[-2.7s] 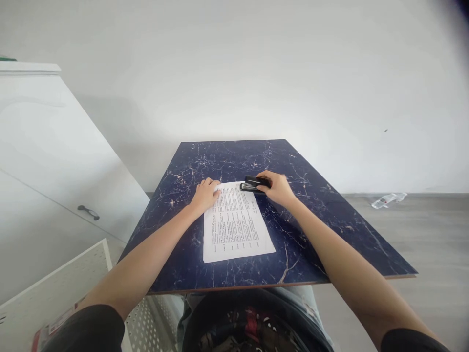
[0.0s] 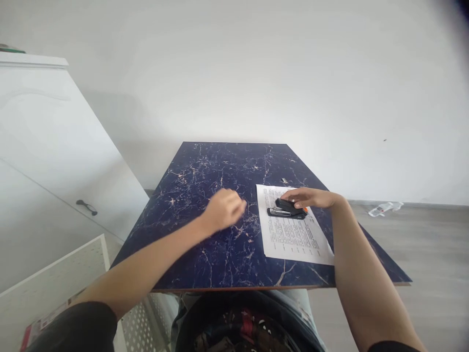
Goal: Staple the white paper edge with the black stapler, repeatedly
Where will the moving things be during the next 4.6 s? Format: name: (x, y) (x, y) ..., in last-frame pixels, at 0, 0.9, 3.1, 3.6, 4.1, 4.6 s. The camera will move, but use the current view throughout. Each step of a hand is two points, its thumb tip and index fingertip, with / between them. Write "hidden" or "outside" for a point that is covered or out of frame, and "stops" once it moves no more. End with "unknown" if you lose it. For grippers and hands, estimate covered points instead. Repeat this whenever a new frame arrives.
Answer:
black stapler: (287, 208) (198, 214) (204, 216) (204, 216) (198, 214) (230, 210)
white printed paper stack: (292, 225) (202, 231) (203, 231) (203, 231) (203, 231) (238, 224)
left hand: (244, 209)/(238, 216) (276, 337)/(269, 330) (273, 342)/(268, 341) (274, 339)/(268, 335) (277, 345)/(267, 337) (281, 302)/(273, 298)
right hand: (294, 206)/(279, 203) (203, 212)/(195, 206) (241, 181)/(236, 183) (268, 190)/(265, 195) (195, 216)/(194, 202) (228, 213)/(227, 207)

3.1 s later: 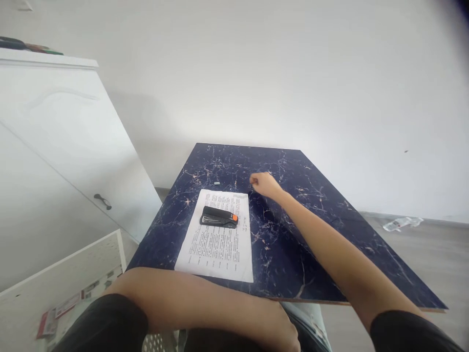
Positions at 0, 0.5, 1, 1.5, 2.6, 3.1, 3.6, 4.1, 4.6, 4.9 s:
black stapler: (219, 218) (219, 218) (213, 215) (244, 213) (293, 195) (291, 196) (289, 197) (287, 197) stops
white printed paper stack: (219, 235) (219, 235) (219, 235) (254, 229) (257, 225) (257, 227) (258, 226) (255, 228) (255, 231) (255, 233)
left hand: outside outside/(285, 349) outside/(283, 351) (303, 315)/(293, 310) (254, 199)/(256, 189) (253, 197)/(257, 189) (253, 197)/(256, 189) (249, 198)/(252, 190) (262, 207)/(265, 203) (267, 212)/(278, 208)
right hand: (256, 185)/(251, 186) (284, 196)/(281, 201) (213, 218)/(212, 204) (245, 217)/(243, 211) (295, 199)/(287, 193) (293, 200)/(285, 196) (287, 201)/(281, 195) (290, 181)/(284, 189) (286, 185)/(284, 194) (287, 185)/(289, 196)

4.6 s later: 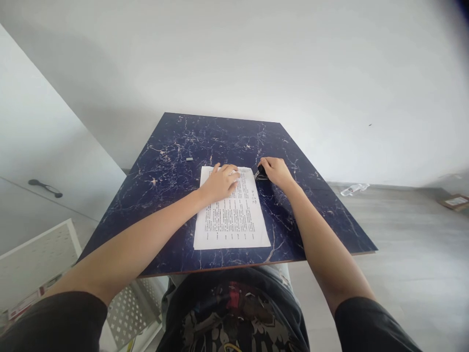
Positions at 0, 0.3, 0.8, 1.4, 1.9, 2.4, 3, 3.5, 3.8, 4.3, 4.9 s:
black stapler: (262, 172) (262, 172) (263, 173) (263, 173) (263, 172) (262, 174) (261, 174) (260, 175) (260, 175) (260, 176) (276, 171)
left hand: (237, 183)/(241, 179) (242, 188)/(253, 183) stops

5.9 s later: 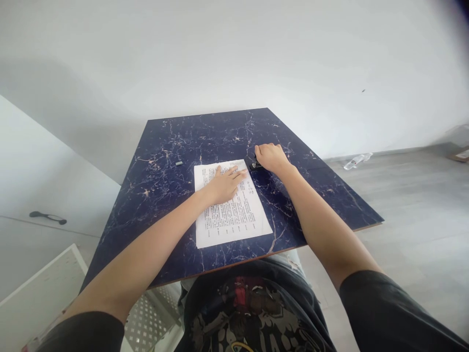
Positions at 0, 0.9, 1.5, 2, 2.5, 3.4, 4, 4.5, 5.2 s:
black stapler: (257, 163) (257, 164) (262, 159) (264, 160) (257, 154) (224, 170) (224, 169) (224, 169) (210, 167)
left hand: (236, 186)/(250, 176) (238, 186)/(251, 175) (238, 185)/(247, 177) (237, 181)/(245, 175) (176, 161)/(183, 161) (207, 175)/(208, 168) (212, 183)/(212, 167) (208, 182)/(209, 171) (185, 155)/(196, 156)
right hand: (258, 148)/(258, 156) (256, 147)/(258, 157) (263, 140)/(262, 150) (269, 165)/(264, 159) (260, 158)/(255, 151) (233, 168)/(233, 161) (240, 168)/(238, 165) (235, 173)/(230, 158) (228, 169)/(215, 167)

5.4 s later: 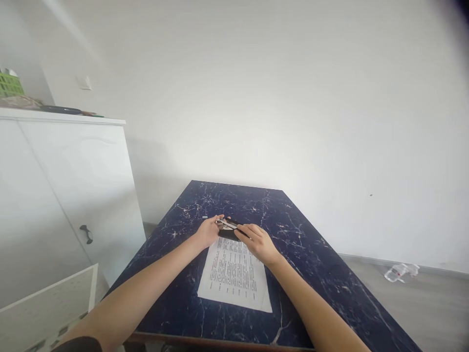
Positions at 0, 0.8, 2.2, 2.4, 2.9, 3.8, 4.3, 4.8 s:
black stapler: (232, 229) (242, 233) (237, 233) stops
left hand: (221, 215)/(224, 217) (231, 233)/(241, 230) (204, 214)/(207, 209) (206, 218)/(210, 215) (204, 216)/(208, 216) (219, 215)/(216, 213) (217, 212)/(214, 214) (220, 230)/(221, 227)
right hand: (244, 237)/(231, 234) (242, 239)/(245, 234) (282, 225)/(283, 224) (283, 225)/(285, 220) (281, 225)/(279, 221) (268, 226)/(265, 222) stops

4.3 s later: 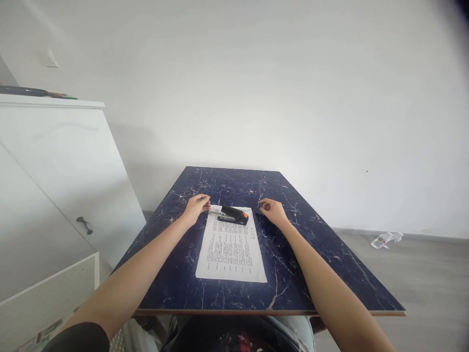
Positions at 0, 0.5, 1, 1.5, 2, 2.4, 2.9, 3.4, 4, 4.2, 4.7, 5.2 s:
left hand: (212, 196)/(210, 198) (217, 213)/(217, 211) (218, 215)/(219, 213) (217, 215)/(218, 214) (210, 209)/(215, 209) (214, 215)/(215, 210) (219, 216)/(217, 209) (224, 215)/(224, 209) (228, 217)/(229, 208) (228, 218)/(228, 208) (216, 206)/(217, 204) (209, 208)/(214, 203)
right hand: (262, 209)/(259, 205) (262, 210)/(258, 206) (261, 211)/(257, 207) (260, 212)/(256, 207) (259, 210)/(256, 207) (242, 216)/(240, 212) (241, 224)/(240, 217) (242, 225)/(240, 214) (243, 225)/(240, 212) (243, 225)/(240, 213) (241, 224)/(239, 209) (244, 225)/(241, 217)

